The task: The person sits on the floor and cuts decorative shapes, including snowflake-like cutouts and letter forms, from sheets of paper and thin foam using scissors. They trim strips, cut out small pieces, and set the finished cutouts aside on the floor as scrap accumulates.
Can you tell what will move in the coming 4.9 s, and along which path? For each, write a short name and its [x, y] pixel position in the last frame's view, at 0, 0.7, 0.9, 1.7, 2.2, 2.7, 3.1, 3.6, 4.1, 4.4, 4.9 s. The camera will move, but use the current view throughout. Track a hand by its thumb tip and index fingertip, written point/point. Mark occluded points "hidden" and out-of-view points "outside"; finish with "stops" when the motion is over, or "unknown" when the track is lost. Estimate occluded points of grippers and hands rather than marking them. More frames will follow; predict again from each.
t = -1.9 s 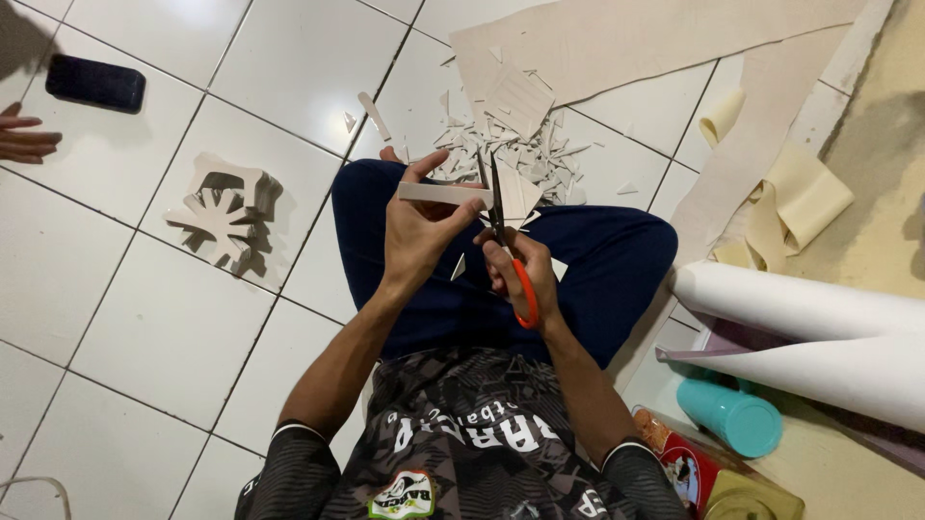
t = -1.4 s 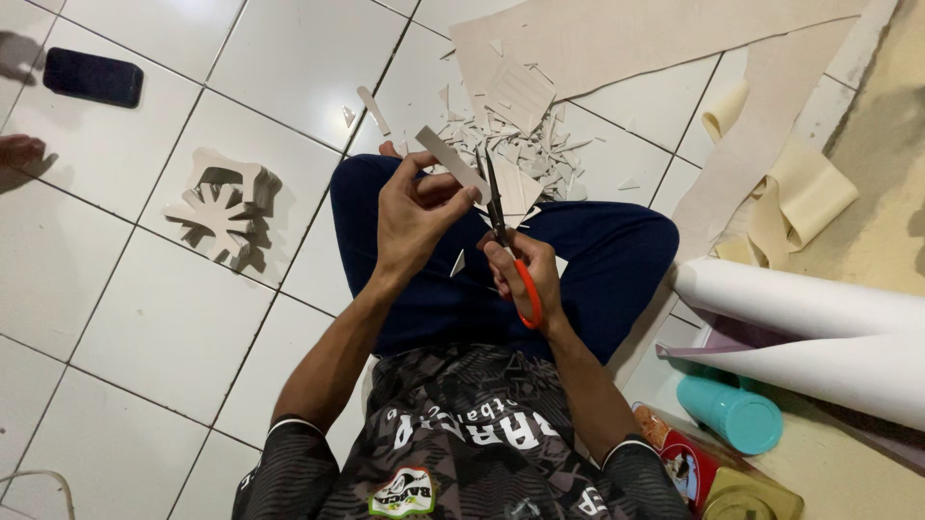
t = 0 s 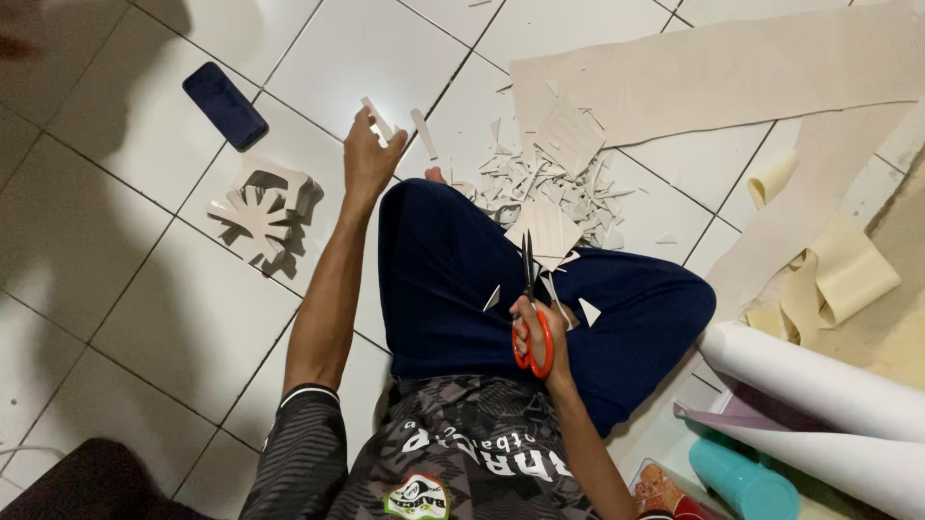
orange-handled scissors: [530, 306] [569, 304] [563, 300] [542, 297] [547, 295] [545, 296] [553, 298] [556, 292] [559, 288] [560, 291] [561, 297]
paper sheet with cut-out slots: [546, 231] [550, 232] [543, 222] [531, 183] [542, 201] [540, 205] [550, 229] [556, 241] [561, 254] [563, 256] [573, 274]
left hand: [405, 131]/[367, 106] [537, 237]/[510, 217] [526, 222]/[518, 202] [516, 208]/[513, 167] [529, 227]/[526, 180] [530, 219]/[527, 177] [537, 243]/[536, 200] [540, 254]/[541, 223] [544, 270]/[549, 237] [539, 278]/[547, 246] [522, 268]/[545, 247]
right hand: [523, 300]/[513, 315] [556, 293]/[552, 310] [550, 292]/[546, 303] [532, 299]/[522, 287] [536, 294]/[520, 284] [529, 294]/[522, 305] [532, 291]/[526, 299] [534, 290]/[530, 290] [545, 286]/[545, 291] [548, 292]/[542, 283] [546, 297]/[533, 292]

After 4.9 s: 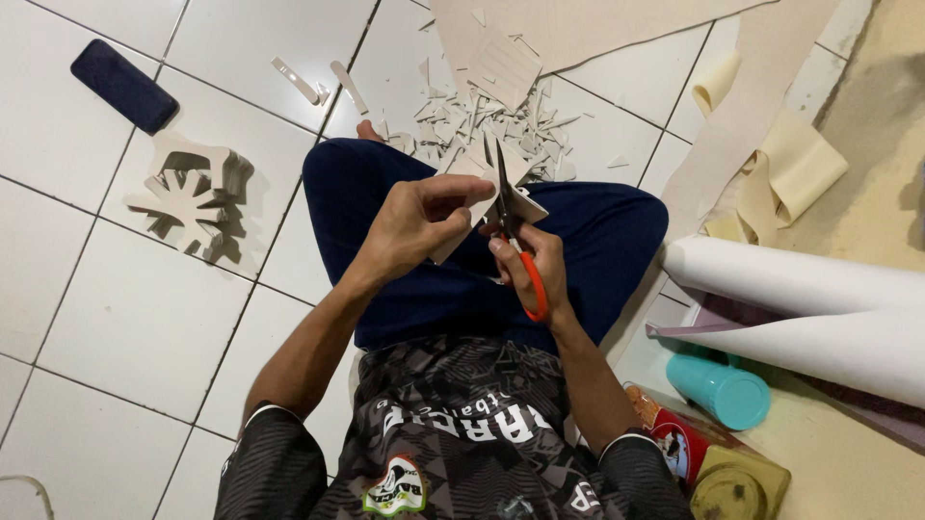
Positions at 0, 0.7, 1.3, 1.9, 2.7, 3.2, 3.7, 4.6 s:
orange-handled scissors: [512, 235] [502, 231] [504, 229] [502, 232] [503, 240] [501, 242] [503, 241] [485, 238]
paper sheet with cut-out slots: [513, 205] [445, 133] [450, 143] [508, 141] [518, 159] [504, 186] [496, 201] [496, 201]
rounded paper strip: [460, 231] [443, 193] [442, 183] [452, 141] [478, 156] [480, 181] [463, 199] [329, 135]
left hand: [463, 210]/[485, 184] [476, 190]/[469, 163] [477, 192]/[457, 155] [467, 180]/[445, 149] [476, 195]/[472, 158] [475, 186]/[469, 150] [464, 195]/[469, 163] [323, 130]/[315, 105]
right hand: [496, 238]/[483, 236] [482, 230]/[471, 229] [489, 227]/[473, 226] [487, 234]/[473, 236] [486, 237]/[472, 237] [480, 240]/[471, 241] [488, 240]/[480, 254] [470, 237]/[471, 253]

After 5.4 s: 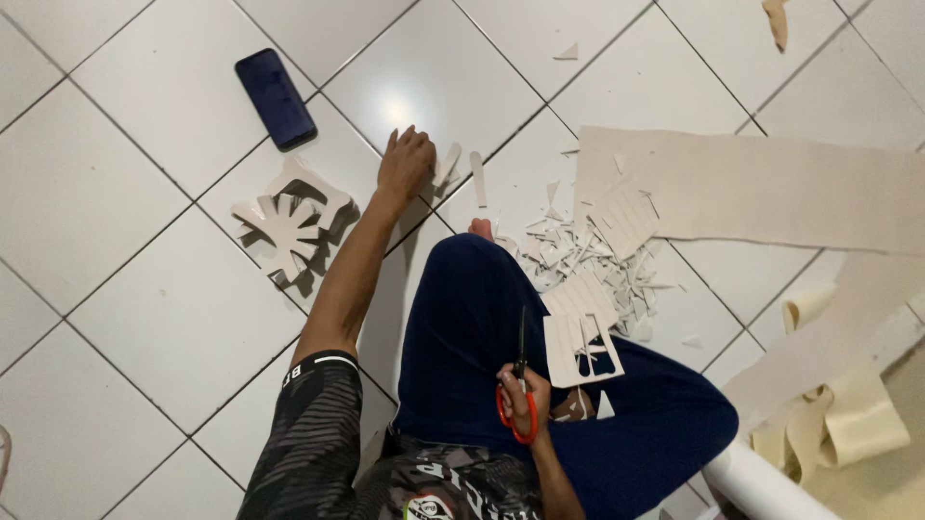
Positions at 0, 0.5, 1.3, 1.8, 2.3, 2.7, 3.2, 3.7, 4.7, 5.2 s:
orange-handled scissors: [520, 376] [520, 381] [508, 364] [578, 416] [556, 411] [567, 404] [566, 405] [571, 398] [574, 399] [566, 392]
paper sheet with cut-out slots: [582, 347] [582, 347] [582, 347] [586, 351] [608, 328] [613, 349] [611, 370] [616, 400] hidden hidden
rounded paper strip: [447, 165] [423, 134] [430, 129] stops
rounded paper strip: hidden hidden hidden hidden hidden hidden hidden hidden [515, 365] [554, 265]
left hand: [428, 154]/[430, 148] [425, 163]/[420, 136] [507, 202]/[506, 168] [552, 332]/[555, 309] [563, 318]/[568, 272] [569, 338]/[574, 291] [571, 340]/[577, 301] [581, 372]/[589, 335] [528, 355]/[553, 335] [537, 290]/[542, 273]
right hand: [506, 372]/[499, 378] [505, 373]/[497, 377] [494, 362]/[489, 365] [568, 407]/[554, 403] [546, 414]/[534, 388] [558, 406]/[540, 386] [548, 400]/[537, 397] [553, 392]/[542, 400] [557, 401]/[554, 402] [559, 392]/[540, 387]

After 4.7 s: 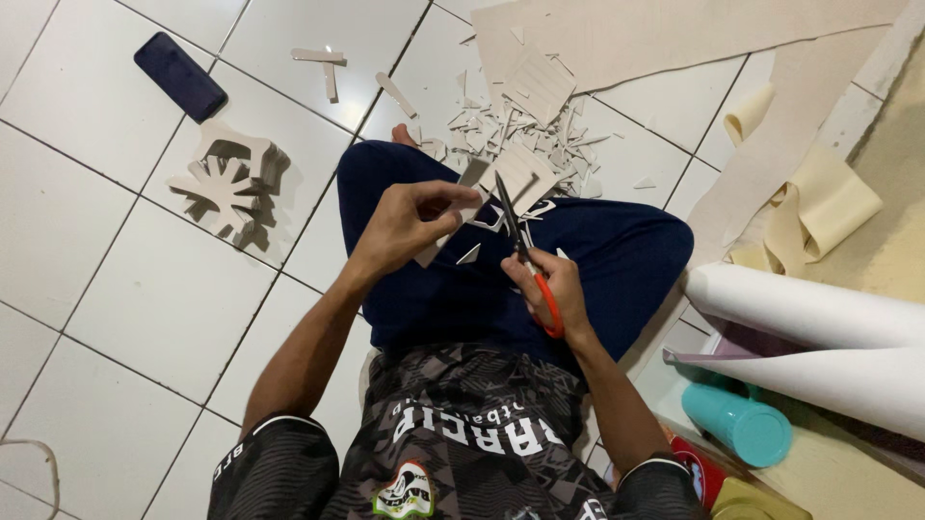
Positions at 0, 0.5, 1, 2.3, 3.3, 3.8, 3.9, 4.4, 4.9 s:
rounded paper strip: [445, 231] [470, 143] [485, 148] [508, 191] [516, 232] [508, 238] [501, 239] [483, 237] [469, 210]
left hand: [453, 216]/[472, 193] [460, 170]/[463, 157] [489, 192]/[482, 156] [504, 203]/[502, 169] [509, 224]/[511, 196] [506, 230]/[514, 203] [501, 230]/[511, 204] [485, 220]/[505, 204] [501, 207]/[497, 182]
right hand: [508, 264]/[511, 271] [508, 257]/[497, 265] [498, 250]/[491, 237] [504, 250]/[494, 243] [517, 249]/[506, 242] [515, 250]/[508, 247] [513, 251]/[508, 250] [513, 258]/[506, 258] [501, 248]/[495, 251]

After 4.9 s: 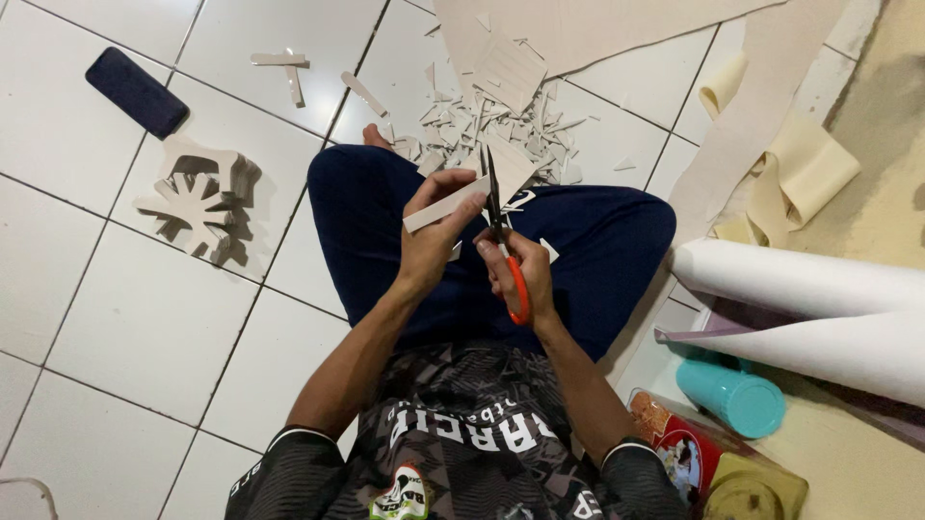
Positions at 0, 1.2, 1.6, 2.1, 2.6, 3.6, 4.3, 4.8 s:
orange-handled scissors: [502, 243] [503, 245] [503, 247] [478, 242] [460, 216] [442, 252] [446, 251] [550, 246]
rounded paper strip: [447, 205] [457, 153] [464, 155] [434, 156] [431, 166] [307, 89] stops
rounded paper strip: [364, 94] [364, 94] [364, 94] [364, 94] [364, 94] [364, 94] [319, 57] [329, 64]
left hand: [479, 199]/[472, 175] [465, 188]/[455, 159] [466, 189]/[458, 155] [435, 183]/[422, 146] [425, 185]/[417, 152] [325, 98]/[280, 96] [351, 94]/[348, 76] [461, 162]/[453, 143]
right hand: [482, 242]/[477, 244] [485, 243]/[480, 247] [485, 246]/[485, 256] [461, 244]/[464, 259] [442, 215]/[437, 223] [433, 255]/[431, 272] [436, 250]/[433, 267] [551, 243]/[524, 253]

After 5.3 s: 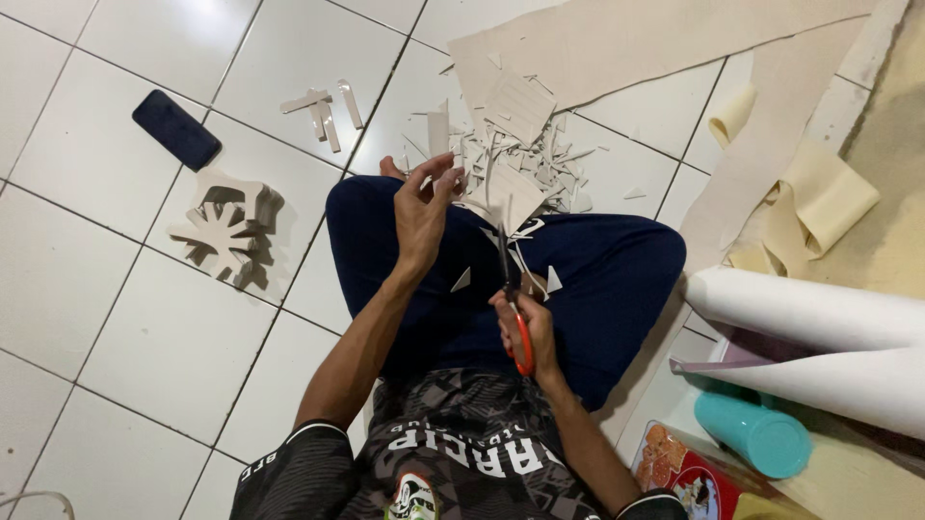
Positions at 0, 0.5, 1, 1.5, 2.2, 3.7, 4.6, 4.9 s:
orange-handled scissors: [512, 300] [510, 275] [510, 274] [512, 278] [524, 280] [533, 282] [524, 269] [523, 272]
wide paper strip: [439, 142] [468, 170] [471, 175] [476, 189] [504, 226] [475, 269] [466, 236] [464, 218]
left hand: [454, 175]/[451, 153] [478, 204]/[469, 167] [482, 210]/[471, 169] [478, 205]/[469, 166] [501, 231]/[495, 197] [485, 250]/[505, 235] [501, 236]/[495, 212] [499, 234]/[485, 195]
right hand: [499, 300]/[492, 307] [497, 277]/[488, 268] [496, 278]/[487, 264] [493, 281]/[492, 290] [504, 281]/[497, 289] [516, 284]/[509, 283] [508, 269]/[495, 264] [510, 272]/[497, 275]

